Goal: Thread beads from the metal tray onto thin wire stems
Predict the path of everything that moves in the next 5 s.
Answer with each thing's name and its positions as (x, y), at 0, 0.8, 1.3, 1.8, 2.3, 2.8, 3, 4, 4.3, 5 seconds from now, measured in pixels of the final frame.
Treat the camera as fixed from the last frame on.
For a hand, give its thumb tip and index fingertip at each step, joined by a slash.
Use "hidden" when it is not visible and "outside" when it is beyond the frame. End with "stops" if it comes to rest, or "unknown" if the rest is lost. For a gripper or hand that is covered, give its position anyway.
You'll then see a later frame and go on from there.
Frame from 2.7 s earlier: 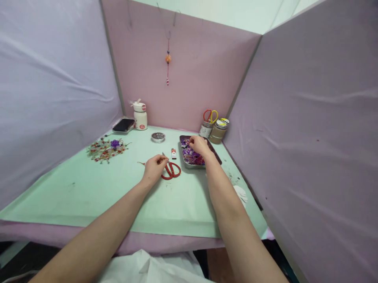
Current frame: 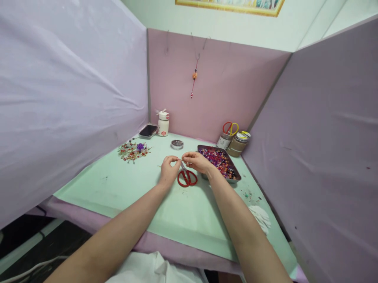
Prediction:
right hand: (184, 159)/(183, 159) (183, 160)/(182, 159) (182, 159)/(182, 158) (183, 158)/(182, 158) (191, 150)/(189, 151) (191, 148)/(190, 149) (192, 148)/(191, 151) (181, 158)/(179, 158) (180, 161)/(180, 160) (180, 161)/(181, 162)

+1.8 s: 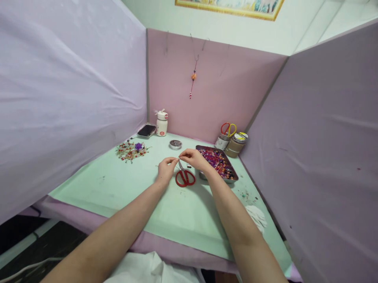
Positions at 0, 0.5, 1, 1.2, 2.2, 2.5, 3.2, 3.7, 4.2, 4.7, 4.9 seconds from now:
left hand: (179, 158)/(179, 160) (177, 162)/(178, 163) (177, 163)/(177, 162) (177, 161)/(177, 163) (177, 163)/(177, 163) (178, 163)/(177, 162) (178, 161)/(177, 160) (177, 160)/(177, 162) (178, 162)/(177, 165) (178, 164)/(176, 168) (178, 164)/(177, 168)
right hand: (181, 158)/(180, 158) (189, 150)/(188, 151) (190, 148)/(188, 150) (190, 148)/(189, 151) (179, 158)/(177, 158) (178, 161)/(178, 160) (178, 161)/(178, 162) (177, 162)/(179, 163) (178, 161)/(179, 162) (176, 160)/(176, 160) (175, 161)/(176, 160)

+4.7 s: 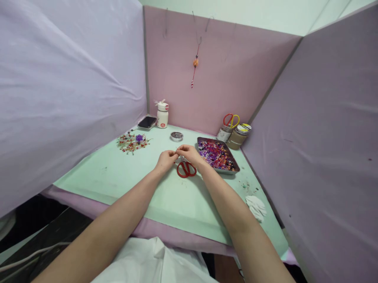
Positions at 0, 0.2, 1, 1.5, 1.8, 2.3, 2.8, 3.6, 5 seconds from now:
left hand: (179, 155)/(177, 160) (179, 155)/(178, 159) (179, 152)/(177, 154) (176, 150)/(175, 152) stops

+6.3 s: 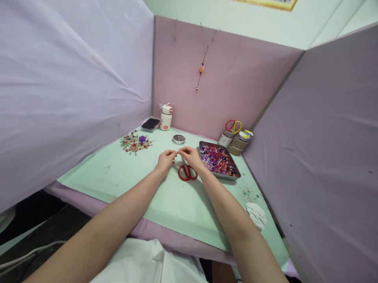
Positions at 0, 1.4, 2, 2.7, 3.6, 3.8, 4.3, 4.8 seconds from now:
left hand: (179, 152)/(178, 153) (182, 153)/(181, 155) (181, 151)/(180, 155) (179, 153)/(178, 153) (179, 153)/(176, 153) (181, 154)/(175, 152) (180, 160)/(176, 151) (180, 157)/(174, 150)

